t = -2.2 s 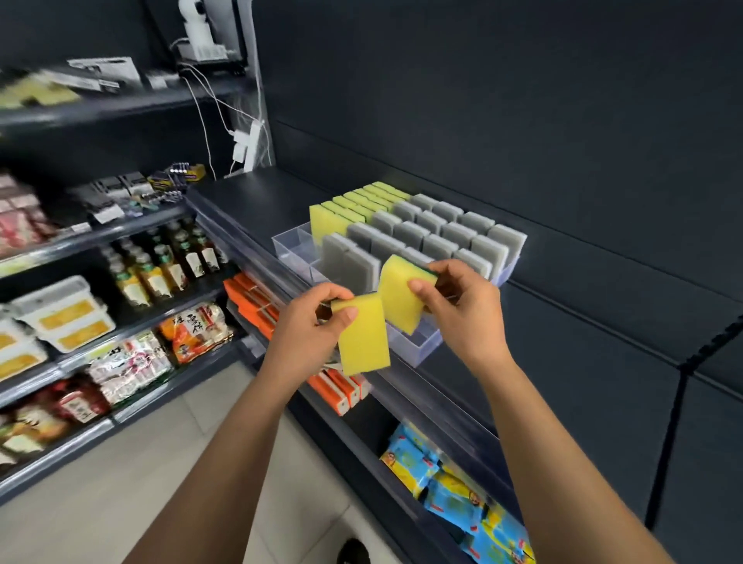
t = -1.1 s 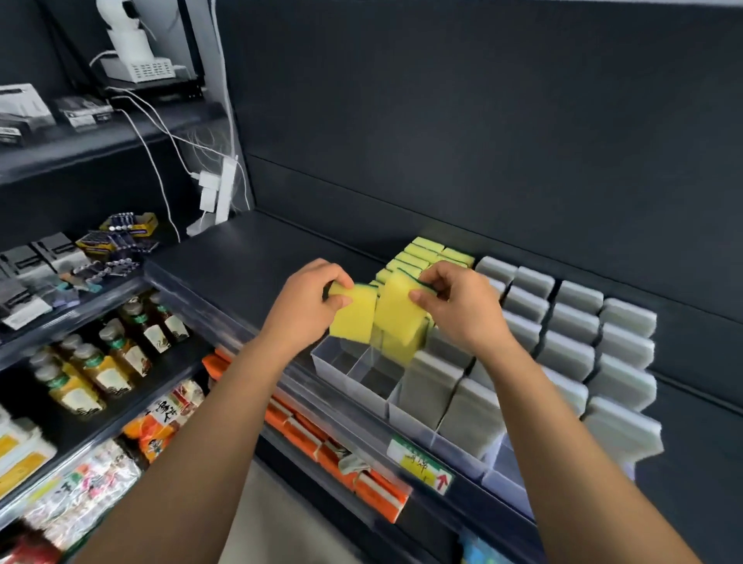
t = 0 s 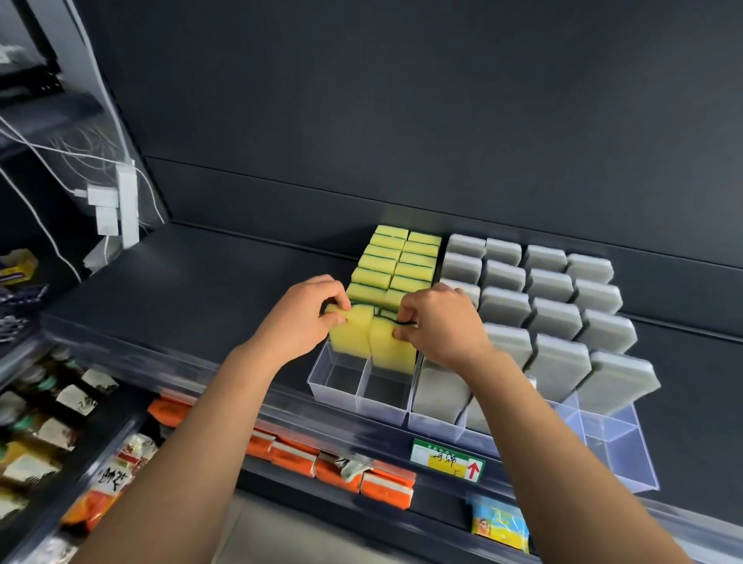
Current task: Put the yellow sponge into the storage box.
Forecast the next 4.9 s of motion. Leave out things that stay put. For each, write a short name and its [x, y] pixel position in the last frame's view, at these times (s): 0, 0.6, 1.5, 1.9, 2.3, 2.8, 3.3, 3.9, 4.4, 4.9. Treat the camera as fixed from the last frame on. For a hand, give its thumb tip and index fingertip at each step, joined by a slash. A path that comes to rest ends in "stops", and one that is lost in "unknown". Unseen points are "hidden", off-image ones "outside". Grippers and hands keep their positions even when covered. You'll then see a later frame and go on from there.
left hand: [343, 317]/[347, 314] [353, 326]/[355, 319] [414, 313]/[420, 292] [590, 364]/[605, 345] outside outside outside outside outside outside
right hand: [391, 325]/[398, 317] [397, 332]/[401, 324] [494, 333]/[496, 308] [683, 426]/[706, 381] outside outside outside outside outside outside

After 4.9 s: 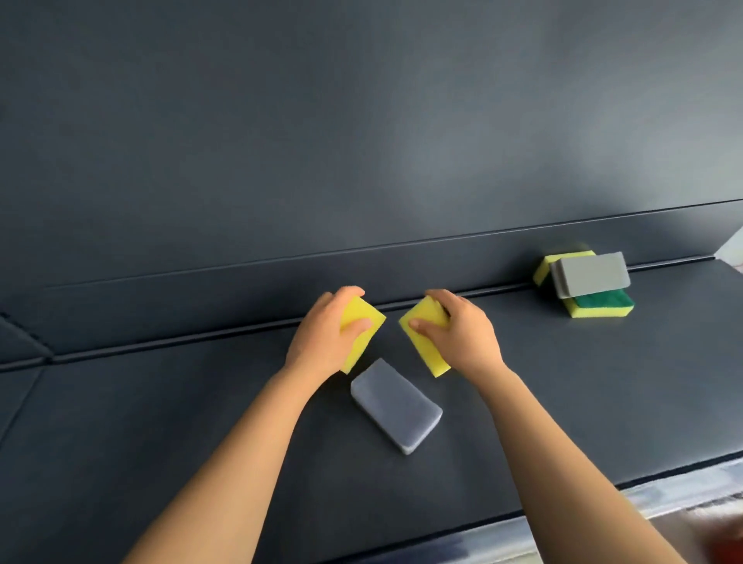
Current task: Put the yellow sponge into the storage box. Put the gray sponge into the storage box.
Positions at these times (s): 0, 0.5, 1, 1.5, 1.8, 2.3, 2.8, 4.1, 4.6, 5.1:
yellow sponge: [360, 330] [139, 474] outside hidden hidden hidden hidden outside outside outside
yellow sponge: [427, 335] [241, 406] outside outside hidden hidden outside outside outside outside
left hand: [365, 317]/[360, 287] [129, 440]/[114, 434] outside unknown
right hand: [412, 319]/[427, 289] [224, 379]/[233, 358] outside outside unknown

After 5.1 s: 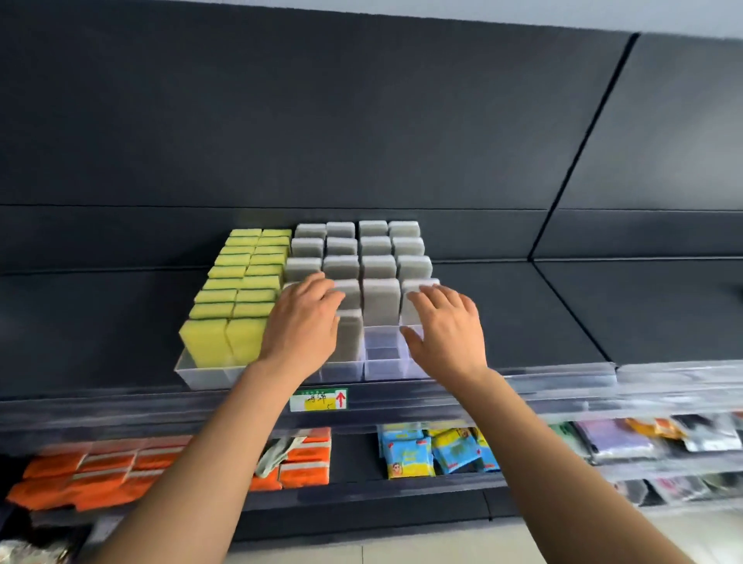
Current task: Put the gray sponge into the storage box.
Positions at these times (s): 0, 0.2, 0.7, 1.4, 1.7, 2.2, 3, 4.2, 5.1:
left hand: [333, 313]/[340, 288] [413, 338]/[424, 312] [605, 379]/[608, 356] [741, 310]/outside outside outside outside outside outside
right hand: [403, 326]/[411, 299] [488, 357]/[494, 322] [680, 411]/[689, 378] outside outside outside outside outside outside

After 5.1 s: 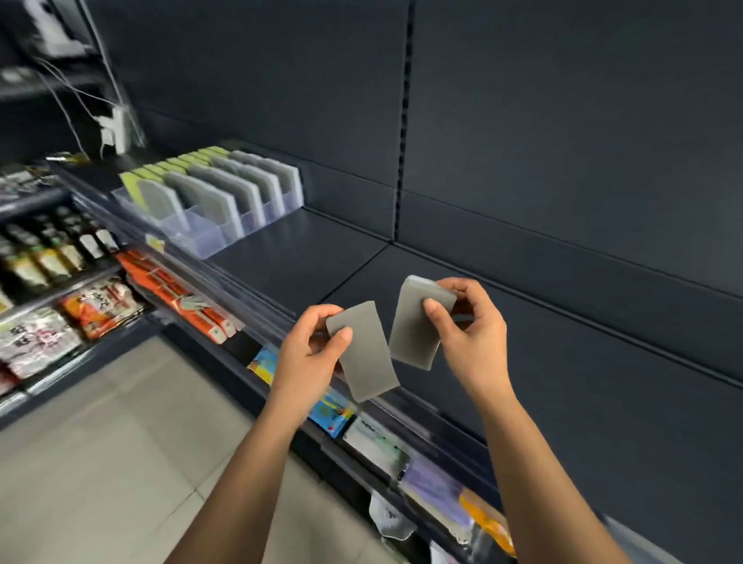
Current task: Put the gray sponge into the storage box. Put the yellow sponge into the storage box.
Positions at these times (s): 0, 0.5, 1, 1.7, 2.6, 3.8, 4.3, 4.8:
gray sponge: [363, 351] [153, 330] [96, 255] [101, 182] [146, 192] [139, 198] [139, 198] hidden
gray sponge: [419, 322] [201, 293] [139, 227] [164, 198] [181, 217] [180, 217] [180, 217] hidden
left hand: [348, 332]/[345, 313] [151, 314]/[145, 299] [105, 254]/[95, 238] [122, 189]/[114, 174] [161, 197]/[169, 184] [162, 211]/[173, 194] [209, 256]/[228, 237] [318, 353]/[345, 343]
right hand: [429, 301]/[437, 288] [216, 276]/[215, 264] [148, 216]/[154, 205] [178, 200]/[177, 188] [193, 220]/[198, 207] [188, 232]/[200, 208] [230, 286]/[255, 265] [337, 414]/[376, 398]

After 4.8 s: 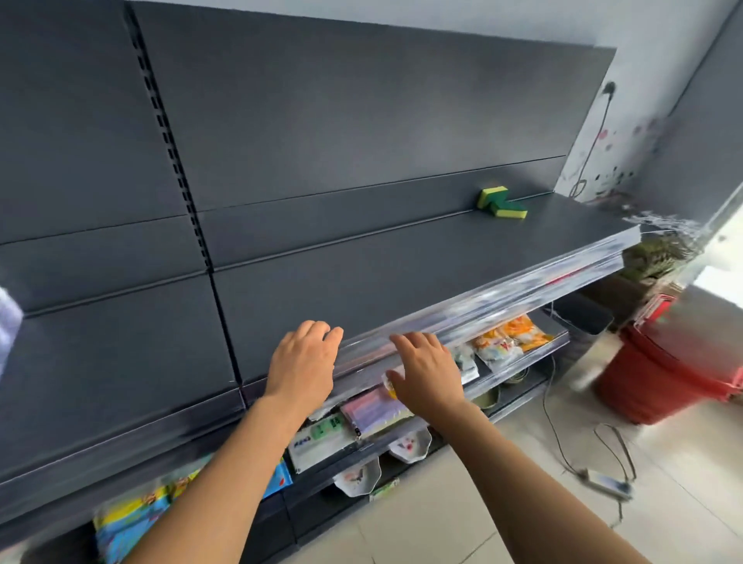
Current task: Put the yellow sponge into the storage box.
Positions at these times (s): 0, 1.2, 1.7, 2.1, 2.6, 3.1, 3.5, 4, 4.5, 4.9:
yellow sponge: [492, 199] [492, 199] [492, 199] [497, 200] [485, 217] [441, 238] [377, 297] [245, 428] outside outside
yellow sponge: [510, 210] [510, 210] [510, 210] [510, 213] [509, 204] [474, 207] [403, 259] [274, 360] outside outside
left hand: [325, 357]/[337, 329] [485, 215]/[486, 205] [498, 206]/[502, 190] [499, 201]/[498, 191] [480, 214]/[490, 198] [454, 222]/[451, 227] [379, 283]/[369, 267] [227, 418]/[218, 406] outside outside
right hand: [384, 366]/[391, 333] [512, 226]/[517, 214] [517, 216]/[518, 200] [509, 218]/[511, 202] [514, 193]/[505, 191] [474, 199]/[465, 188] [395, 249]/[389, 237] [256, 351]/[255, 334] outside outside

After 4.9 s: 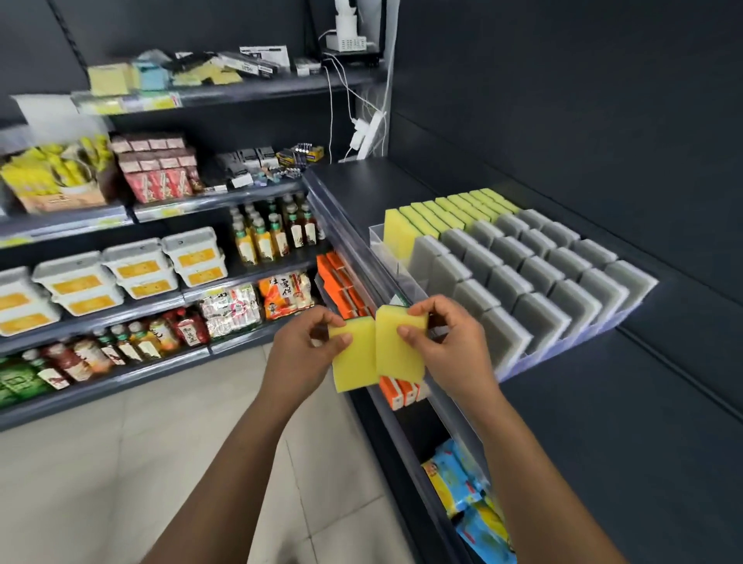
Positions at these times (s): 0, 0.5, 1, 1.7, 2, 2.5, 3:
yellow sponge: [354, 354] [301, 269] [348, 216] [386, 213] [384, 216] [382, 231] [383, 237]
yellow sponge: [399, 344] [332, 266] [373, 218] [398, 223] [394, 225] [387, 234] [388, 243]
left hand: [349, 333]/[343, 328] [300, 257]/[297, 249] [347, 205]/[345, 195] [387, 199]/[385, 189] [383, 201]/[381, 195] [381, 210]/[383, 213] [376, 221]/[380, 220]
right hand: [400, 327]/[410, 317] [335, 255]/[341, 246] [379, 209]/[384, 201] [407, 214]/[413, 207] [398, 222]/[404, 214] [391, 232]/[397, 225] [391, 243]/[394, 242]

